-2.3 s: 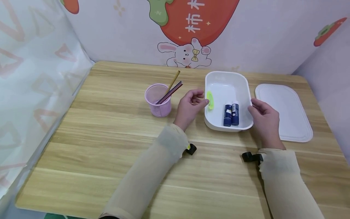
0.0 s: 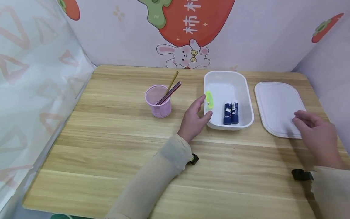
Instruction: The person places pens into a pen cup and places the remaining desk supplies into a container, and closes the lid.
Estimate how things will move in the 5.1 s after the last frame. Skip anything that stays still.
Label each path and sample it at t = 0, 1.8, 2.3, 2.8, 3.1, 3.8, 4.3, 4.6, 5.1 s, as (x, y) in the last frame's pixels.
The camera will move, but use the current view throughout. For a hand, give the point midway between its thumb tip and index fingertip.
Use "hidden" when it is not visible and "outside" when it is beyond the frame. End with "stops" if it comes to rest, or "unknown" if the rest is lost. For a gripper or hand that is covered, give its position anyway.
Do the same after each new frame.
white plastic lid: (282, 109) hidden hidden hidden (291, 105) (293, 102) (282, 107) (276, 108) (271, 109)

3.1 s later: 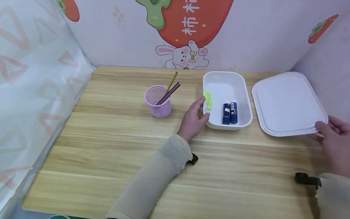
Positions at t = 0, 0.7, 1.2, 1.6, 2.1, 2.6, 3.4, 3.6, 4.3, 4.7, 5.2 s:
white plastic lid: (289, 105) (290, 101) (280, 106) (273, 107) (268, 108) (274, 108) (272, 100) (270, 101) (248, 93) (238, 92) (229, 93)
left hand: (208, 104) (228, 99) (266, 104) (277, 101) (278, 102) (279, 103) (267, 99) (260, 96) (224, 88) (214, 88) (207, 90)
right hand: (324, 117) (320, 118) (312, 119) (299, 120) (284, 124) (287, 124) (283, 118) (284, 116) (274, 104) (263, 99) (253, 96)

